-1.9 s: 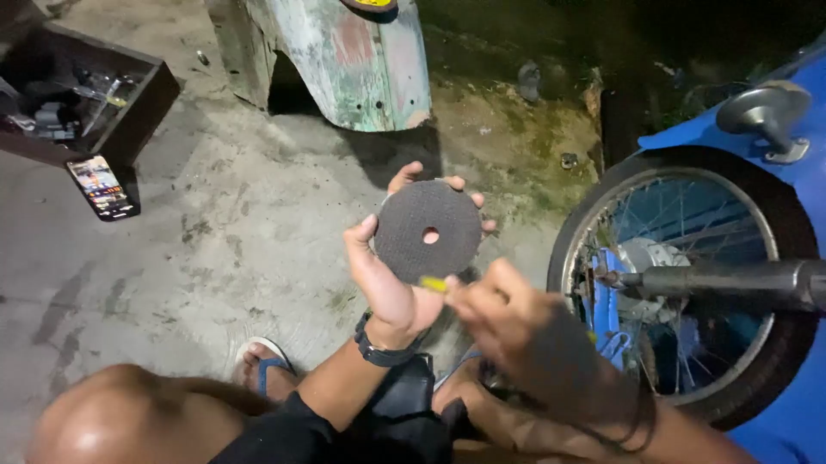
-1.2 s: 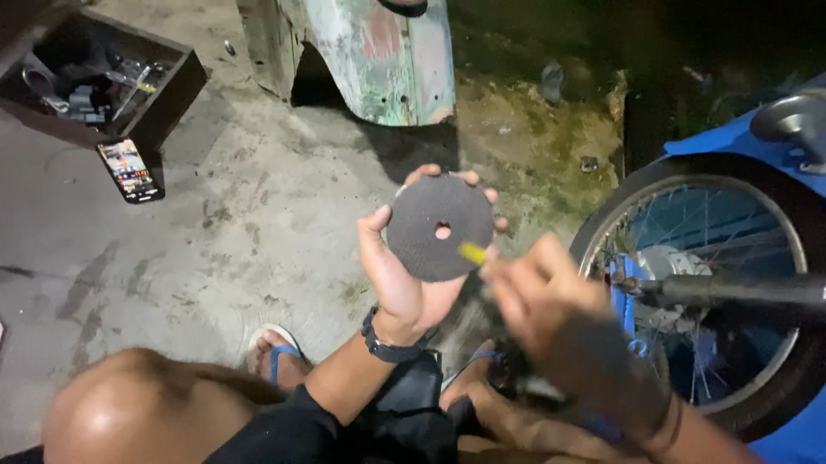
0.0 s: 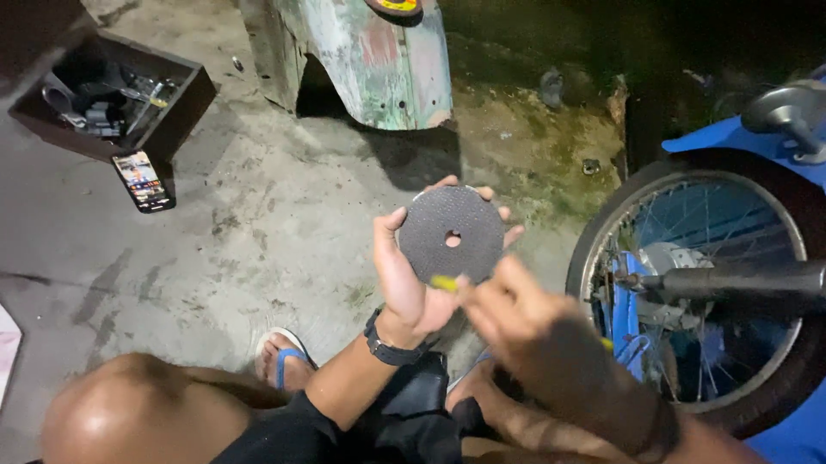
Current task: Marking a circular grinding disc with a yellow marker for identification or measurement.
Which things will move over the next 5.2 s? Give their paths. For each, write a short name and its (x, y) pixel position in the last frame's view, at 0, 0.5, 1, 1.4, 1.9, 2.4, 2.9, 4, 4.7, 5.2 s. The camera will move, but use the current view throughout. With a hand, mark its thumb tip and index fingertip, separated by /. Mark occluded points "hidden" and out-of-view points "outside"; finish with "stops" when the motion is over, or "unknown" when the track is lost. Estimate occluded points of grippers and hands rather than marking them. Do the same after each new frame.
yellow marker-like brush: (519, 313) (559, 279) (574, 260) (531, 306) (546, 285) (549, 283) (527, 310) (531, 305) (528, 299) (526, 313)
left hand: (404, 209)/(453, 180) (398, 206)/(452, 171) (393, 206)/(446, 169) (395, 209)/(447, 176) (392, 208)/(445, 171) (395, 210)/(444, 176) (392, 205)/(449, 172) (397, 212)/(453, 176) (382, 214)/(438, 175) (386, 217)/(439, 177)
right hand: (477, 303)/(476, 293) (504, 256)/(501, 247) (524, 245)/(524, 227) (490, 288)/(473, 275) (499, 268)/(499, 259) (506, 262)/(496, 251) (485, 300)/(470, 276) (494, 302)/(475, 291) (485, 273)/(477, 265) (478, 296)/(482, 300)

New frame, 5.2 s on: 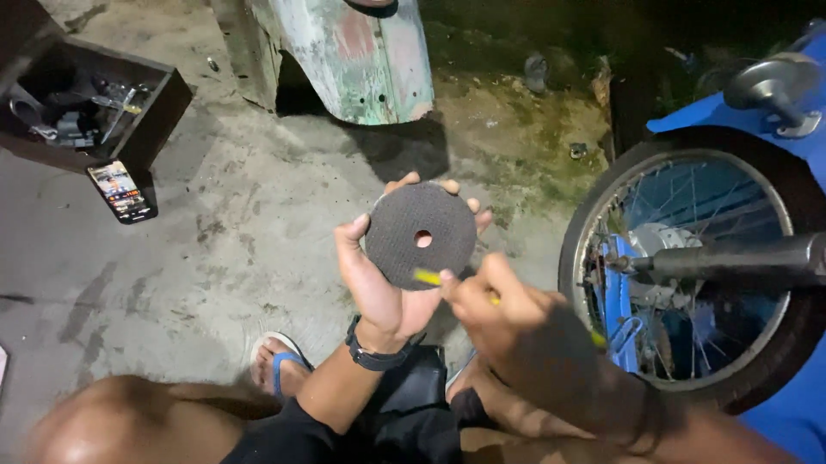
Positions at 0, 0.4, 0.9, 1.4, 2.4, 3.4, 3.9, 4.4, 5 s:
dark gray grinding disc: (421, 237) (414, 234) (422, 232) (424, 236) (427, 237) (427, 234) (431, 238) (438, 239) (445, 240)
yellow marker-like brush: (508, 307) (530, 271) (514, 296) (517, 290) (503, 301) (537, 260) (510, 294) stops
left hand: (363, 217)/(414, 174) (353, 217)/(405, 173) (360, 213)/(414, 166) (366, 216)/(417, 177) (368, 217)/(420, 177) (366, 218)/(421, 176) (373, 219)/(428, 177) (379, 218)/(436, 177) (388, 218)/(446, 182)
right hand: (460, 292)/(465, 296) (481, 255)/(481, 247) (474, 278)/(451, 263) (477, 262)/(459, 248) (459, 272)/(459, 280) (494, 249)/(491, 236) (469, 273)/(460, 269) (458, 292)/(454, 296) (463, 290)/(463, 284)

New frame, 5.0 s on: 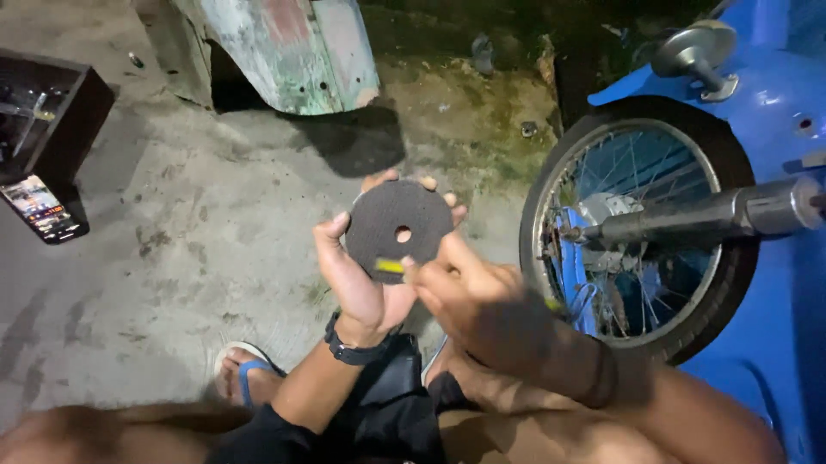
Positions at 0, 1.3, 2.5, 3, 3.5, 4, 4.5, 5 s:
dark gray grinding disc: (400, 232) (423, 246) (422, 246) (415, 243) (399, 246) (387, 246) (398, 235) (391, 233)
yellow marker-like brush: (467, 285) (485, 259) (493, 244) (458, 283) (479, 242) (443, 274) (475, 233) (441, 265)
left hand: (340, 214)/(397, 174) (368, 226)/(422, 187) (338, 219)/(418, 191) (340, 219)/(411, 185) (342, 228)/(396, 186) (326, 235)/(380, 197) (339, 220)/(387, 176) (328, 220)/(380, 172)
right hand: (422, 280)/(422, 274) (444, 238)/(432, 218) (443, 231)/(446, 225) (416, 276)/(404, 258) (434, 229)/(430, 211) (397, 269)/(391, 252) (427, 215)/(427, 204) (395, 244)/(384, 237)

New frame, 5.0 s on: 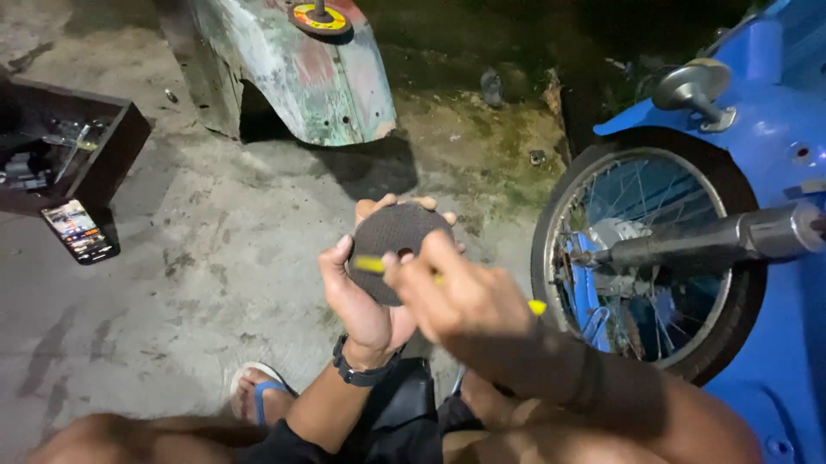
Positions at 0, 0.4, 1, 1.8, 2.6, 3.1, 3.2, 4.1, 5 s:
dark gray grinding disc: (403, 254) (399, 249) (399, 247) (437, 261) (399, 241) (425, 235) (426, 236) (429, 238) (433, 234)
yellow marker-like brush: (450, 285) (465, 254) (442, 279) (475, 286) (465, 250) (482, 236) (485, 238) (479, 247) (469, 260)
left hand: (344, 241)/(393, 197) (340, 234)/(381, 199) (347, 234)/(386, 197) (389, 239)/(430, 208) (348, 231)/(389, 189) (385, 218)/(416, 200) (389, 216)/(418, 202) (387, 214)/(427, 194) (365, 211)/(442, 187)
right hand: (407, 265)/(397, 257) (414, 238)/(421, 236) (397, 275)/(396, 260) (434, 273)/(438, 262) (430, 237)/(432, 205) (446, 212)/(449, 199) (448, 211)/(451, 199) (427, 218)/(433, 227) (431, 252)/(423, 246)

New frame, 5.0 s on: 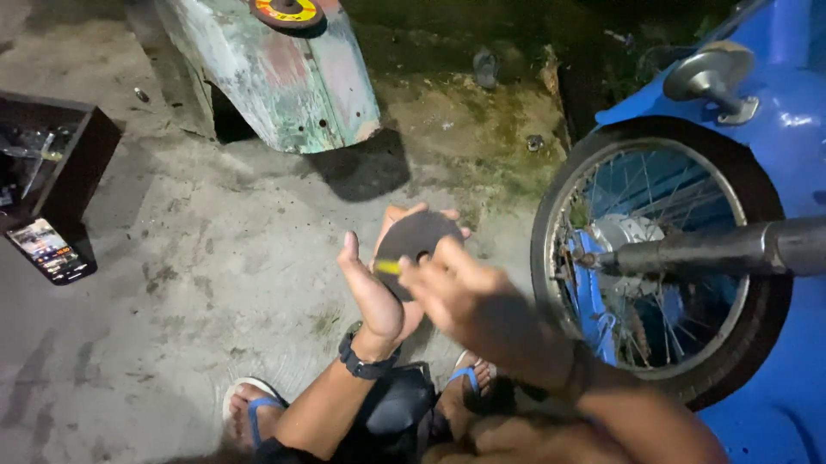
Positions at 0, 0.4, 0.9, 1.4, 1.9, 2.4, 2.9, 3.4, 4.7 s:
dark gray grinding disc: (419, 255) (417, 253) (423, 249) (397, 240) (408, 247) (435, 260) (452, 274) (452, 275) (428, 274)
yellow marker-like brush: (458, 287) (478, 256) (509, 198) (440, 186) (496, 170) (535, 177) (537, 192) (516, 214) (488, 257)
left hand: (343, 235)/(428, 203) (345, 234)/(413, 223) (373, 226)/(426, 193) (358, 215)/(389, 192) (362, 224)/(419, 193) (390, 235)/(438, 209) (413, 248)/(448, 241) (415, 249)/(454, 232) (386, 247)/(436, 229)
right hand: (416, 280)/(407, 274) (421, 238)/(425, 233) (450, 228)/(456, 200) (381, 236)/(392, 238) (406, 229)/(463, 193) (445, 221)/(502, 196) (441, 238)/(499, 215) (427, 263)/(479, 230) (407, 303)/(439, 264)

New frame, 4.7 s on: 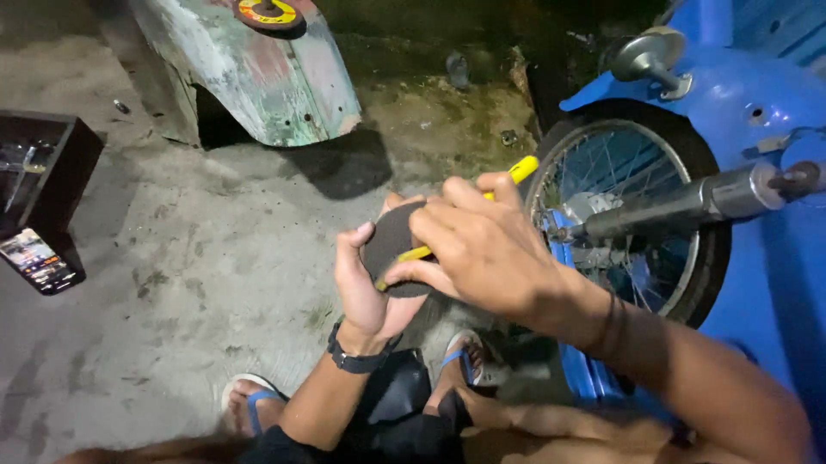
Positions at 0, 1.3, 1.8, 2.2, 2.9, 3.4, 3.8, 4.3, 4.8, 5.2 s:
dark gray grinding disc: (405, 249) (366, 230) (368, 222) (379, 210) (403, 136) (415, 136) (417, 161) (405, 196) (399, 209) (398, 189)
yellow marker-like brush: (458, 226) (473, 217) (493, 191) (492, 185) (528, 140) (540, 127) (535, 146) (495, 200) (512, 197) (524, 198)
left hand: (363, 226)/(410, 205) (306, 212)/(349, 176) (305, 210)/(352, 167) (321, 198)/(366, 155) (344, 122)/(386, 79) (356, 119)/(403, 75) (357, 144)/(405, 106) (345, 181)/(393, 144) (340, 193)/(387, 155) (342, 177)/(381, 134)
right hand: (386, 276)/(412, 236) (385, 264)/(437, 234) (400, 238)/(454, 205) (406, 230)/(448, 198) (436, 171)/(488, 148) (432, 160)/(495, 130) (430, 192)/(495, 157) (416, 236)/(451, 207) (417, 240)/(473, 215) (479, 188)/(487, 189)

